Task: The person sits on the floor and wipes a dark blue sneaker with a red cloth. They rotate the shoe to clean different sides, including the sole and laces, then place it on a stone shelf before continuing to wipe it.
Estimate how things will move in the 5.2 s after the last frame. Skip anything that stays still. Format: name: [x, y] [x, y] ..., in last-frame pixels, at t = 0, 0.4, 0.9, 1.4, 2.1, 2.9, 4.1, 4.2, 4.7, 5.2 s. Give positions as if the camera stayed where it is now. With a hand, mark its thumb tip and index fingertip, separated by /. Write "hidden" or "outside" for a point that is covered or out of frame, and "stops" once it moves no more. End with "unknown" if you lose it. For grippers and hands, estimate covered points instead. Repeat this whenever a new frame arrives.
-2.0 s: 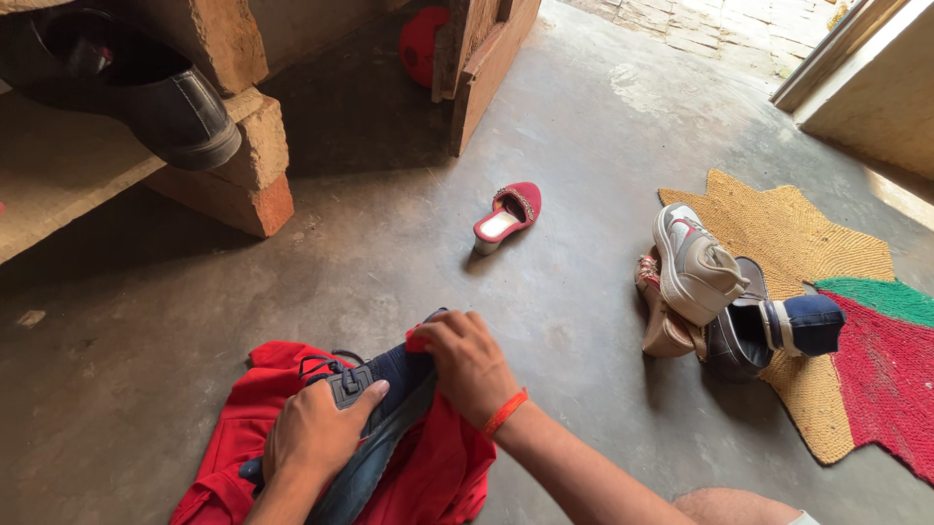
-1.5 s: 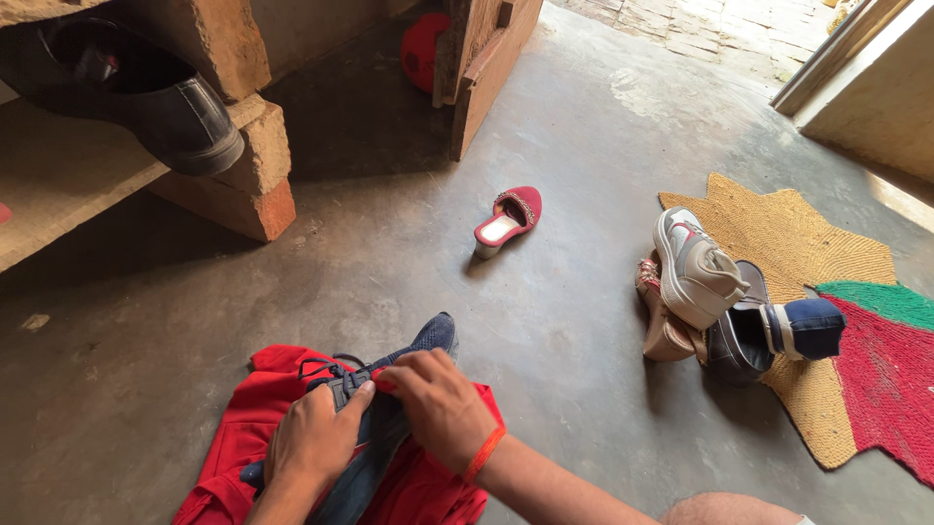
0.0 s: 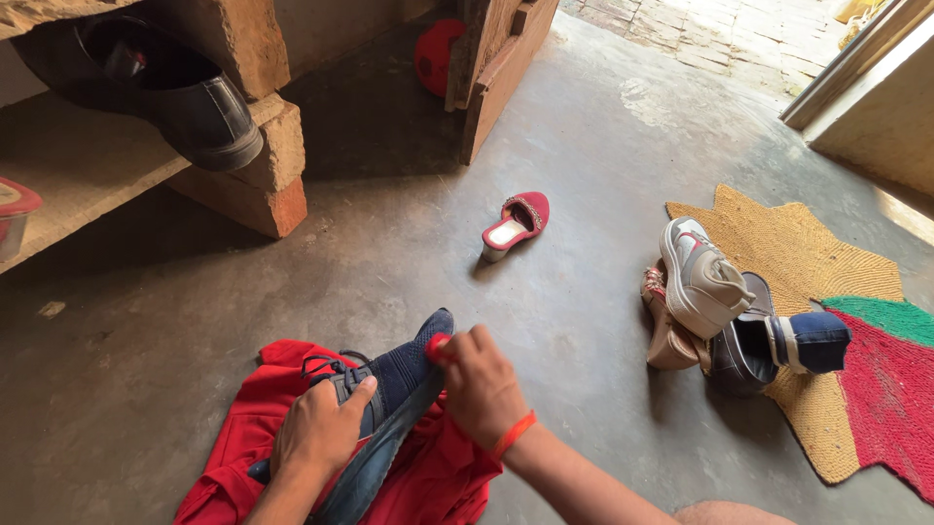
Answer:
red cloth: [416, 467] [422, 456] [423, 458] [424, 452] [429, 452] [429, 452] [411, 470] stops
right hand: [449, 361]/[442, 351] [454, 332]/[456, 324] [460, 334]/[465, 327] [466, 323]/[477, 325] [486, 383]/[525, 360] [491, 327]/[489, 341] [467, 386]/[465, 362] [467, 381]/[461, 353] [455, 402]/[459, 367] [452, 401]/[461, 368]

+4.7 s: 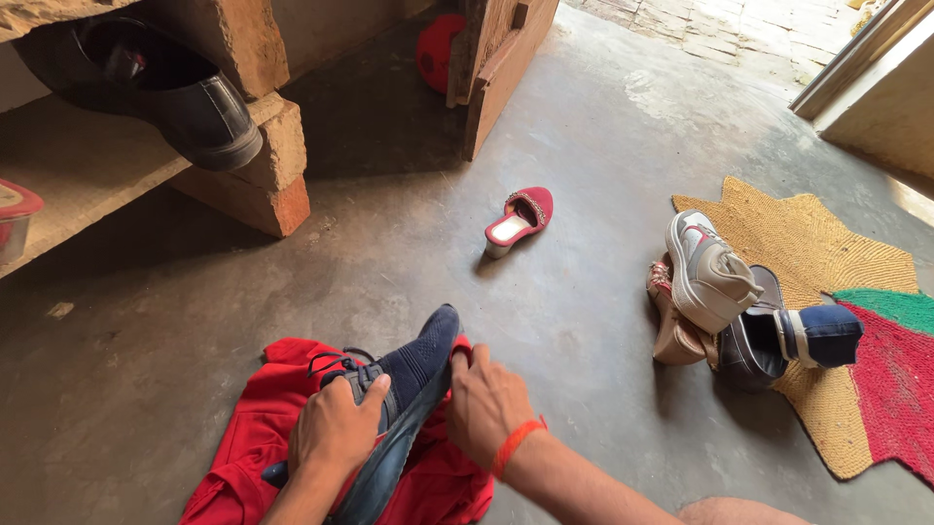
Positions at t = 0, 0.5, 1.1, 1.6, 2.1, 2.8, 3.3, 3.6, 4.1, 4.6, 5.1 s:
right hand: [464, 398]/[468, 363] [461, 397]/[469, 364] [453, 396]/[469, 354] [459, 386]/[463, 347] [448, 352]/[466, 321] [427, 384]/[463, 318] [436, 408]/[473, 325] [434, 402]/[462, 348] [437, 410]/[476, 349] [437, 408]/[473, 336] [438, 407]/[474, 360]

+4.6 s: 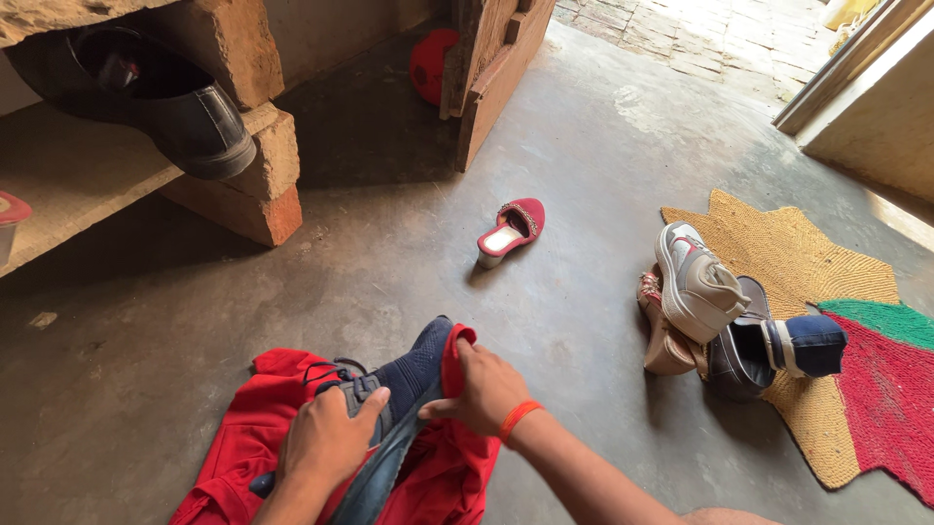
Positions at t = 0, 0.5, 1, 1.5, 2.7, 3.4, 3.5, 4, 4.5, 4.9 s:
red cloth: [420, 468] [418, 467] [416, 469] [416, 469] [419, 471] [419, 471] [416, 470] [395, 486] [417, 467] [407, 478]
right hand: [423, 417]/[460, 345] [424, 416]/[461, 369] [425, 418]/[462, 373] [425, 411]/[454, 366] [427, 422]/[466, 338] [429, 419]/[468, 352] [424, 411]/[460, 354] [415, 440]/[424, 406] [452, 356]/[458, 326] [431, 383]/[425, 368]

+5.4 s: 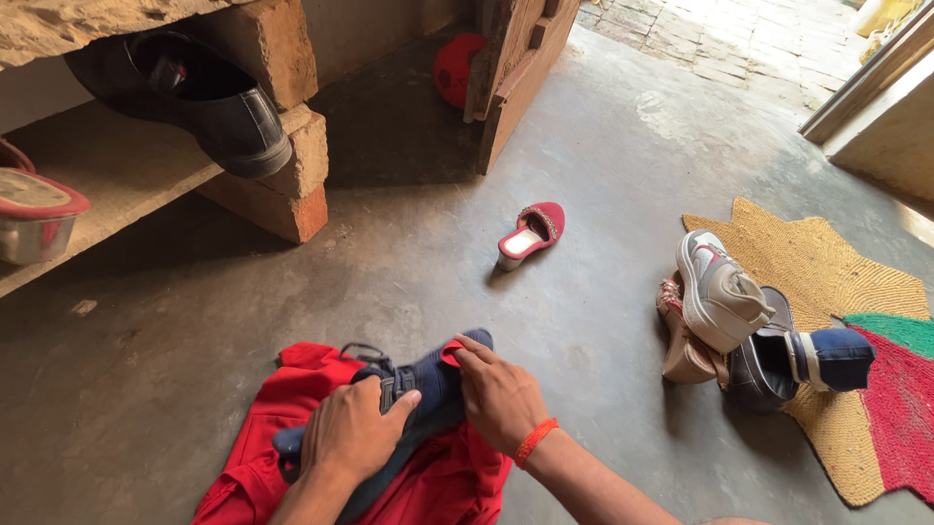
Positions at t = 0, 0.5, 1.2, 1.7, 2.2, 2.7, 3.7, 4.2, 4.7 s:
dark blue sneaker: [413, 414] [394, 372] [393, 375] [392, 379] [386, 378] stops
red cloth: [416, 478] [395, 471] [401, 476] [399, 477] [399, 474] stops
left hand: [415, 394]/[375, 409] [418, 397]/[394, 400] [394, 375]/[388, 377] [398, 401]/[388, 386] [391, 401]/[377, 388] [377, 392]/[369, 382] [371, 384]/[366, 380] [372, 372]/[376, 370] [373, 370]/[377, 372]
right hand: [465, 372]/[457, 355] [460, 407]/[446, 374] [444, 418]/[428, 383] [442, 416]/[428, 380] [447, 428]/[417, 387] [459, 431]/[432, 380] [468, 416]/[444, 373] [472, 414]/[455, 364] [484, 406]/[479, 343]

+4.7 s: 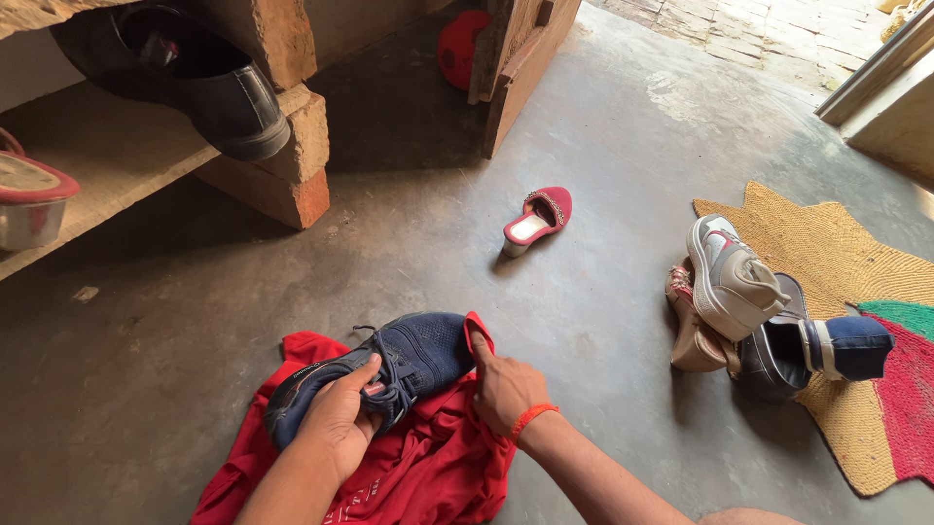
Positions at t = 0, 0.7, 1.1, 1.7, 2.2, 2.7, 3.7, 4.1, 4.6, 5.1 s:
left hand: [374, 358]/[378, 360] [371, 357]/[376, 361] [370, 361]/[374, 363] [387, 378]/[383, 373] [389, 381]/[386, 375] [372, 360]/[377, 365] stops
right hand: [486, 393]/[481, 330] [479, 389]/[470, 336] [452, 412]/[422, 368] [449, 412]/[421, 358] [460, 404]/[443, 346] [462, 398]/[456, 330] [448, 385]/[433, 334] [471, 372]/[470, 305] [469, 379]/[455, 326] [462, 383]/[451, 327]

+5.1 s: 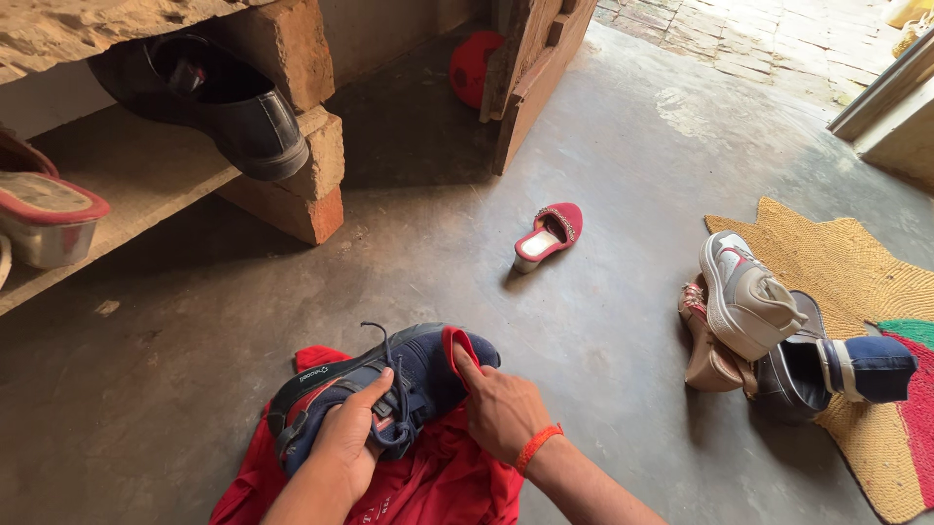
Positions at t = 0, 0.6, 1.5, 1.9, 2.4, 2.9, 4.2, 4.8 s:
red cloth: [412, 471] [412, 472] [406, 476] [400, 481] [400, 486] [417, 474] [394, 478] [414, 496]
left hand: [385, 374]/[394, 381] [386, 371]/[395, 378] [398, 376]/[407, 388] [388, 364]/[412, 379] [355, 348]/[404, 357] [377, 349]/[405, 361] [358, 352]/[400, 363] [389, 370]/[429, 377]
right hand: [474, 401]/[463, 344] [490, 400]/[493, 335] [464, 419]/[454, 350] [434, 435]/[420, 368] [427, 458]/[409, 457] [515, 399]/[498, 383] [413, 455]/[399, 415] [414, 419]/[418, 399]

